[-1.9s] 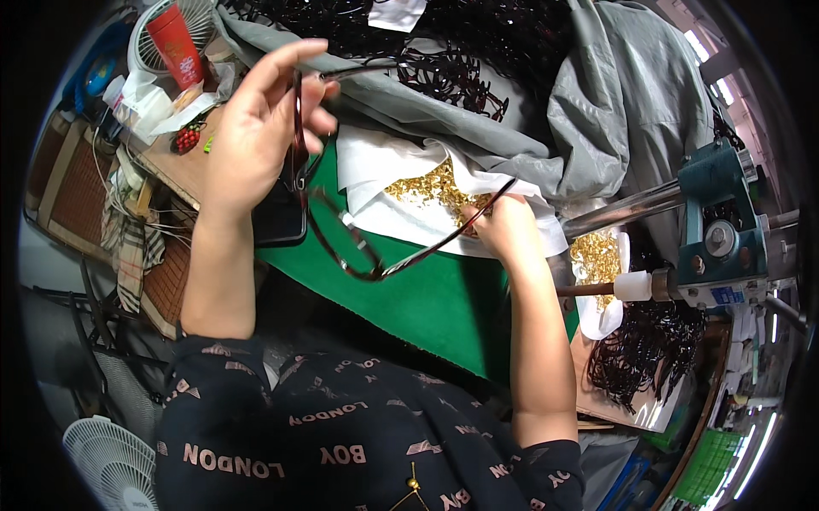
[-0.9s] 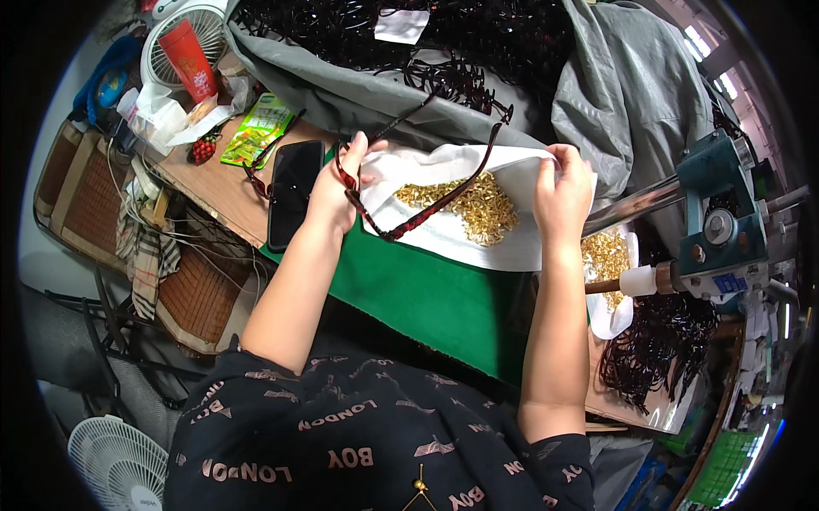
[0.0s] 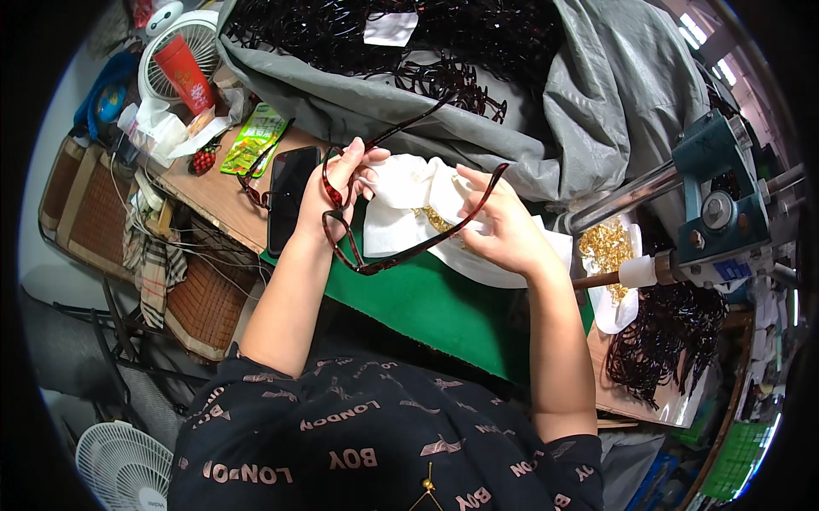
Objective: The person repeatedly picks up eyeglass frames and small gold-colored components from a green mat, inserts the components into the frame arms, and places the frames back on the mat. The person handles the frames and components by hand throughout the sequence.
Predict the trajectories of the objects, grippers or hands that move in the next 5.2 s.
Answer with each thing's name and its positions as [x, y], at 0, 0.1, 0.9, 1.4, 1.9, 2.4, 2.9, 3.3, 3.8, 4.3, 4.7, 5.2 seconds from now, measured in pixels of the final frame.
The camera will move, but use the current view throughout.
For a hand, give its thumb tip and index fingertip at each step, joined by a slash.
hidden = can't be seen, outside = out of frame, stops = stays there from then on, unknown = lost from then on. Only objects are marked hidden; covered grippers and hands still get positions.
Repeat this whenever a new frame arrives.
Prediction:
tortoiseshell eyeglass frame: [335, 215] [329, 215] [313, 225] [314, 225] [310, 226] [307, 229] [352, 152] [379, 120] [377, 131] [363, 105] [320, 150] [346, 246]
white cloth holding gold components: [445, 220] [445, 220] [442, 231] [441, 228] [442, 228] [439, 226] [457, 213] [464, 176] [459, 182] [448, 181] stops
left hand: [356, 139]/[381, 158] [351, 139]/[378, 155] [329, 140]/[361, 156] [327, 142]/[358, 155] [323, 146]/[353, 156] [320, 149]/[349, 157] [366, 88]/[395, 107] [392, 57]/[421, 79] [395, 62]/[430, 86] [343, 65]/[362, 72] [305, 79]/[322, 77] [303, 241]/[333, 172]
right hand: [470, 229]/[470, 212] [461, 229]/[459, 211] [460, 193]/[453, 188] [461, 185]/[464, 184] [454, 180]/[454, 172] [478, 172]/[480, 170] [480, 157]/[489, 148] [529, 134]/[531, 135] [490, 141]/[499, 114] [369, 247]/[361, 223] [452, 248]/[445, 237] [478, 259]/[482, 252]

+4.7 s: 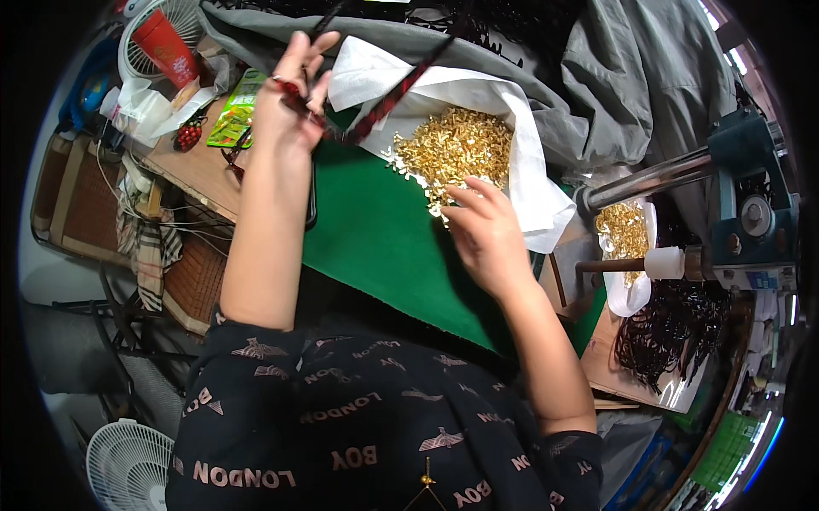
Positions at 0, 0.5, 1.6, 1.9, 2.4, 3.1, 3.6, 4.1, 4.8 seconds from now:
tortoiseshell eyeglass frame: [314, 115] [337, 232] [520, 284] [624, 283] [623, 274] [454, 264] [452, 283] [497, 303] [588, 314]
small gold component: hidden [483, 226] [559, 308] hidden hidden hidden hidden hidden hidden
small gold component: hidden hidden hidden hidden hidden hidden hidden [556, 335] [628, 307]
left hand: [294, 37]/[314, 35] [289, 231]/[326, 140] [553, 328]/[585, 269] [656, 298]/[661, 244] [672, 294]/[680, 233] [441, 190]/[464, 172] [506, 300]/[515, 245] [529, 341]/[565, 279] [604, 342]/[637, 267]
right hand: [462, 220]/[455, 209] [489, 232]/[494, 225] [560, 309]/[570, 285] [642, 312]/[632, 295] unknown

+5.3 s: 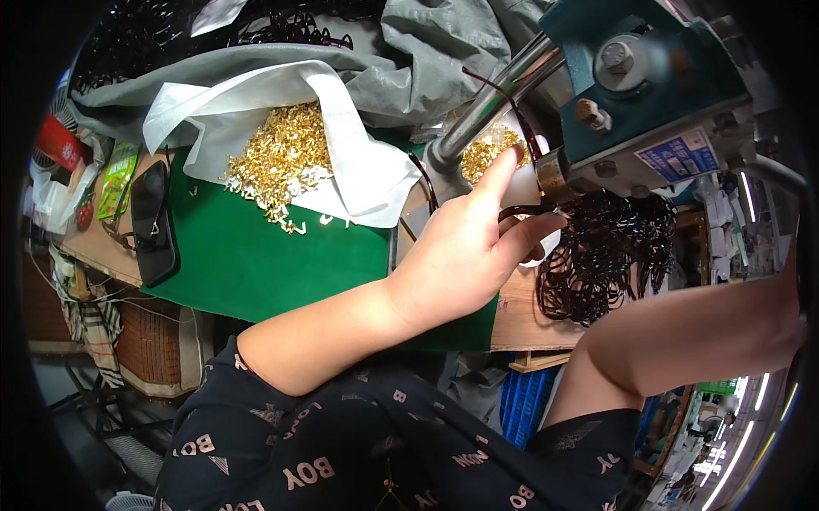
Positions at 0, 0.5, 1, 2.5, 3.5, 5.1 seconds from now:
tortoiseshell eyeglass frame: [480, 220] [356, 265] [146, 212] [146, 218] stops
tortoiseshell eyeglass frame: hidden hidden hidden [225, 229] [365, 294] [480, 221]
metal press lever: [765, 169] [766, 174] [768, 179] hidden hidden [767, 198]
small gold component: hidden hidden hidden [356, 239] [397, 310] hidden
left hand: [542, 224]/[528, 157] [381, 252]/[326, 163] [157, 209]/[158, 188] [261, 272]/[241, 173] [402, 338]/[424, 248] [506, 220]/[514, 139]

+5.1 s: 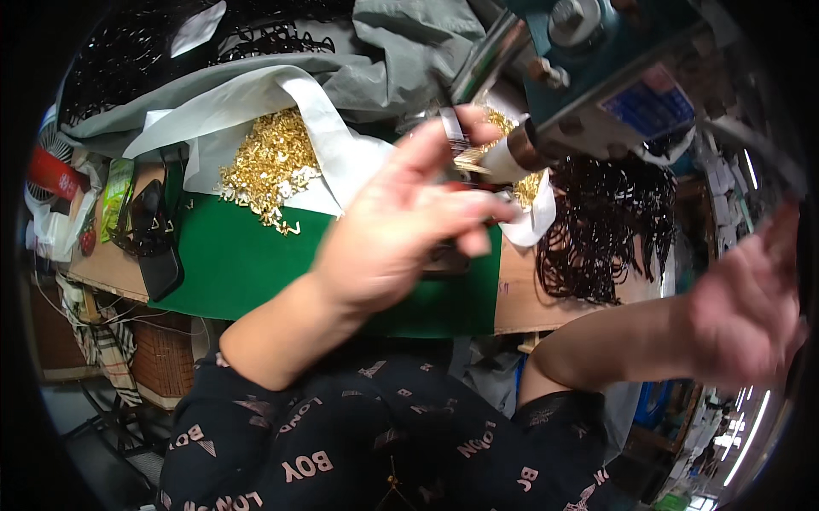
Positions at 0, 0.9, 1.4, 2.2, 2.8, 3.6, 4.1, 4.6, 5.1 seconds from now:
tortoiseshell eyeglass frame: [454, 204] [264, 287] [295, 278] [368, 276] [385, 274] [456, 207] [392, 261] [181, 302] [146, 230]
metal press lever: [758, 151] [760, 121] [760, 121] [760, 121] [760, 121] hidden hidden hidden hidden
small gold component: hidden hidden hidden [414, 281] [439, 269] [435, 243] [432, 225] [193, 261] hidden
left hand: [477, 200]/[482, 119] [326, 317]/[349, 282] [337, 317]/[342, 232] [416, 309]/[414, 209] [429, 308]/[439, 206] [521, 200]/[509, 128] [431, 286]/[402, 165] [201, 281]/[195, 267] [158, 197]/[137, 199]

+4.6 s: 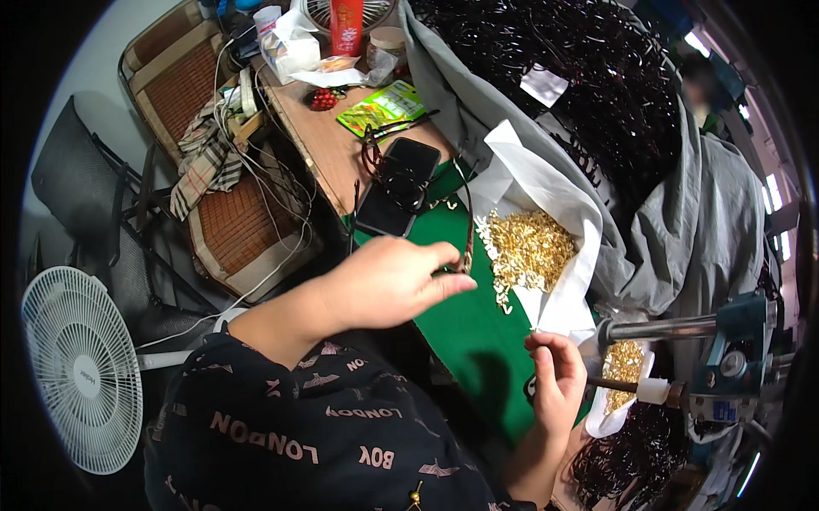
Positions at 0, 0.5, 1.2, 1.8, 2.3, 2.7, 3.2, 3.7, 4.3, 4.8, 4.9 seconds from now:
tortoiseshell eyeglass frame: [409, 264] [426, 180] [427, 192] stops
bunch of dark eyeglass frames: [572, 153] [572, 153] [572, 153] [559, 135] [551, 122] [568, 173] [560, 160] [551, 173] stops
tortoiseshell eyeglass frame: hidden hidden hidden hidden hidden hidden hidden [577, 368] [506, 309] [488, 307] [484, 308]
left hand: [465, 284]/[453, 261] [465, 179]/[443, 154] [577, 216]/[597, 170] [560, 136]/[562, 104] [563, 128]/[565, 105] [551, 180]/[578, 163] [560, 196]/[557, 187] [540, 332]/[563, 336] [439, 332]/[479, 283] [482, 356]/[521, 318] [492, 357]/[531, 317]
right hand: [536, 351]/[536, 339] [546, 389]/[543, 386] [526, 406]/[523, 401] [577, 229]/[600, 200] [571, 189]/[576, 201] [577, 195]/[585, 182] [614, 220]/[614, 215] [615, 370]/[577, 352] [537, 338]/[538, 333] [538, 330]/[545, 329] [539, 342]/[545, 341]

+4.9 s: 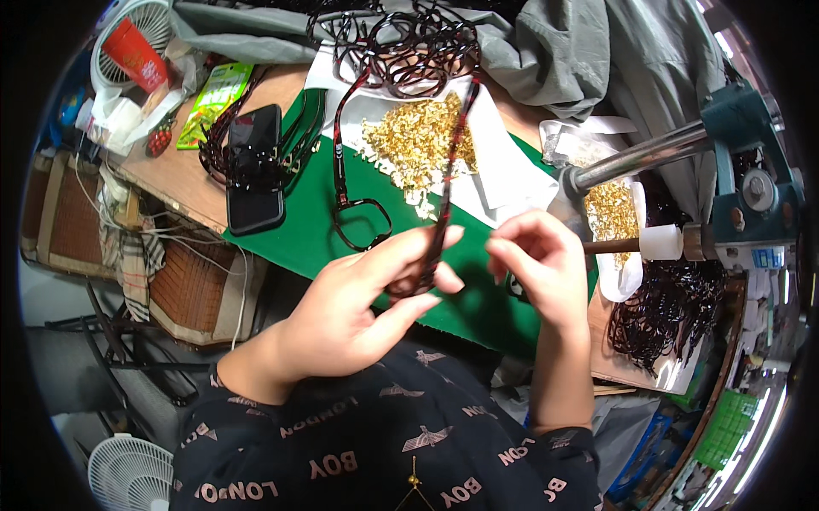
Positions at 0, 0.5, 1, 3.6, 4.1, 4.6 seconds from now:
tortoiseshell eyeglass frame: [381, 253] [410, 242] [421, 239] [639, 256] [421, 264] [415, 269]
small gold component: [491, 239] [493, 273] [494, 268] hidden hidden hidden
left hand: [427, 304]/[447, 231] [479, 282]/[497, 231] [478, 277]/[506, 222] [660, 256]/[666, 199] [393, 208]/[379, 163] [471, 293]/[468, 262]
right hand: [488, 244]/[495, 239] [493, 273]/[501, 263] [505, 256]/[501, 253] unknown

